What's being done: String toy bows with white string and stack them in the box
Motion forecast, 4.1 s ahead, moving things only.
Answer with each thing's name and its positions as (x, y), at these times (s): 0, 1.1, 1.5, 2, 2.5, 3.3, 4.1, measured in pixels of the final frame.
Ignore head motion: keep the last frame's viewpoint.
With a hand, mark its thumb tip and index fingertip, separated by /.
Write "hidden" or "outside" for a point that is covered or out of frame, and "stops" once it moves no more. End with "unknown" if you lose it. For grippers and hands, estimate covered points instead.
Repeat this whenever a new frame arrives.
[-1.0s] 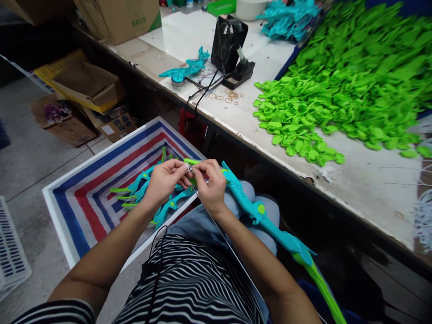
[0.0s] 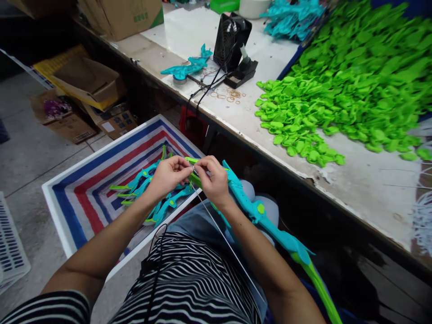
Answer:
teal and green toy bow: (259, 211) (261, 211) (257, 212) (256, 223) (252, 221) (125, 183) (147, 171)
teal and green toy bow: hidden (249, 250) (250, 253) (262, 240) (245, 228) (123, 184) (149, 171)
white string: (228, 245) (239, 227) (239, 227) (239, 227) (277, 209) (109, 176) (144, 171)
left hand: (197, 171)/(192, 170) (168, 182)/(171, 181) (220, 238)/(233, 238) (231, 225)/(238, 220) (232, 206)/(241, 201) (120, 191)/(118, 184) (147, 180)/(145, 177)
right hand: (197, 165)/(194, 170) (226, 180)/(223, 178) (244, 219)/(254, 205) (258, 227)/(248, 214) (304, 206)/(297, 198) (195, 156)/(192, 154) (186, 142)/(185, 132)

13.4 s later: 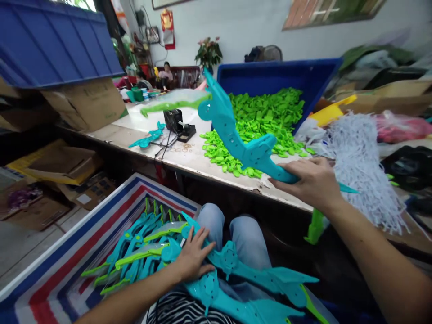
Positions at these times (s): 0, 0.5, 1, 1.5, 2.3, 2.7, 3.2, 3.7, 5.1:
teal and green toy bow: (260, 153) (235, 181) (216, 203) (213, 213) (224, 221) (230, 220) (239, 222) (238, 223) (231, 225)
teal and green toy bow: (208, 290) (212, 297) (220, 303) (231, 296) (228, 289) stops
small green plastic cap: hidden hidden hidden hidden hidden (268, 171) (272, 191) (260, 201) (231, 223)
left hand: (213, 271)/(216, 242) (220, 308)/(221, 274) (230, 323)/(227, 301) (253, 314)/(249, 293) (225, 236)/(225, 222) (232, 232)/(230, 207) (240, 223)/(236, 214) (241, 220)/(240, 220) (238, 216)/(233, 215)
right hand: (270, 176)/(274, 171) (251, 199)/(251, 192) (235, 219)/(233, 211) (234, 227)/(226, 217) (247, 206)/(243, 204) (266, 177)/(261, 175) (269, 188)/(268, 188) (256, 205)/(254, 200) (338, 212)/(334, 208)

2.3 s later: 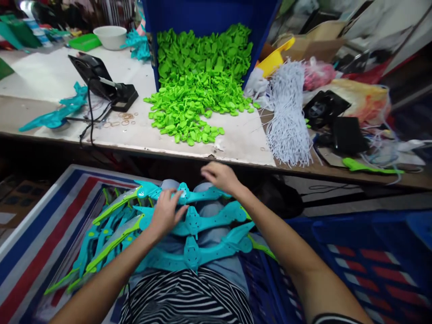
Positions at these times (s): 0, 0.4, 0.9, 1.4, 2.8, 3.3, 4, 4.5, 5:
teal and green toy bow: (184, 193) (191, 189) (199, 188) (197, 191) (193, 193) (191, 192) (186, 192) (190, 191) (190, 189)
white string: hidden hidden hidden hidden (285, 140) (272, 182) (291, 187) (285, 186) (282, 186)
small green plastic cap: hidden (220, 130) (225, 151) (215, 165) (192, 192) stops
left hand: (187, 207)/(185, 194) (194, 199)/(190, 176) (201, 189)/(197, 181) (200, 186)/(199, 187) (197, 183)/(194, 183) (236, 209)/(236, 203) (261, 217)/(263, 219) (275, 224)/(275, 227) (252, 212)/(247, 211)
right hand: (204, 172)/(201, 171) (219, 137)/(214, 137) (223, 148)/(222, 149) (212, 169)/(210, 164) (275, 157)/(272, 154) (272, 220)/(265, 216) (281, 222)/(275, 222) (282, 222)/(275, 220) (276, 220)/(283, 207)

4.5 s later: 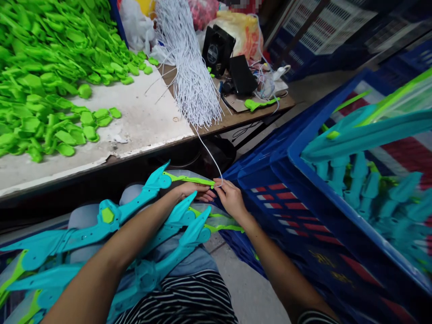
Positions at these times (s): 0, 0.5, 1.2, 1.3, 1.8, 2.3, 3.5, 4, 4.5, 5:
teal and green toy bow: (108, 216) (106, 214) (98, 215) (105, 215) (118, 195) (122, 195) (71, 235) (63, 241) (56, 244) (50, 247)
white string: (208, 150) (204, 153) (72, 253) (91, 253) (22, 268) (35, 255) outside outside outside outside
small green plastic cap: (107, 215) (107, 215) (103, 208) hidden hidden hidden hidden hidden (90, 219) (88, 218)
left hand: (212, 189)/(214, 192) (188, 194)/(184, 195) outside outside outside outside outside outside outside outside
right hand: (216, 186)/(211, 187) (212, 186)/(213, 171) (146, 186)/(136, 177) (101, 220)/(86, 216) (99, 208)/(80, 209) (98, 208)/(82, 206) outside outside outside outside

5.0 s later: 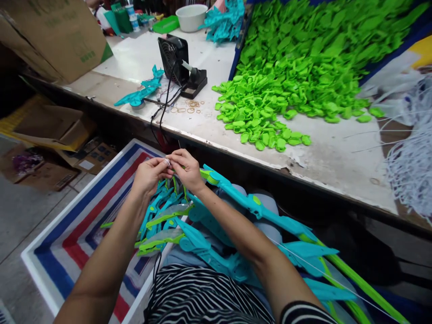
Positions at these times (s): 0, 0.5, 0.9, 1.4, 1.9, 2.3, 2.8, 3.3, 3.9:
teal and green toy bow: (255, 203) (256, 205) (263, 206) (262, 206) (254, 205) (252, 212) (246, 213) (248, 214) (246, 210)
white string: (290, 253) (300, 254) (310, 256) (282, 229) (282, 229) (301, 206) (269, 185) (270, 187) (266, 185)
small green plastic cap: hidden hidden hidden hidden (298, 146) (317, 162) (264, 214) (251, 213) (247, 215)
left hand: (171, 161)/(168, 162) (174, 165)/(171, 165) (179, 170)/(177, 170) (188, 173)/(188, 165) (248, 208)/(256, 203) (249, 211)/(249, 204) (247, 205)/(248, 199) (253, 205)/(251, 202) (251, 212)/(250, 199)
right hand: (171, 159)/(164, 158) (172, 161)/(168, 165) (176, 168)/(176, 170) (258, 136)/(257, 136) (295, 143)/(293, 141) (312, 164)/(311, 160) (267, 216)/(260, 204) (249, 218)/(245, 210) (244, 218)/(252, 199)

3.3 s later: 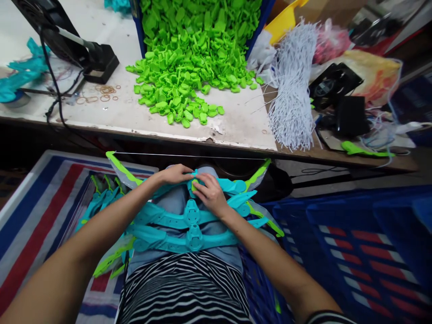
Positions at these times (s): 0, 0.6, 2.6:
teal and green toy bow: (193, 187) (193, 184) (72, 224)
teal and green toy bow: (192, 214) (192, 214) (193, 187)
left hand: (195, 177)/(195, 175) (195, 184)/(194, 173) (103, 204)/(103, 203)
right hand: (193, 190)/(190, 184) (192, 192)/(195, 173) (184, 181)/(187, 173)

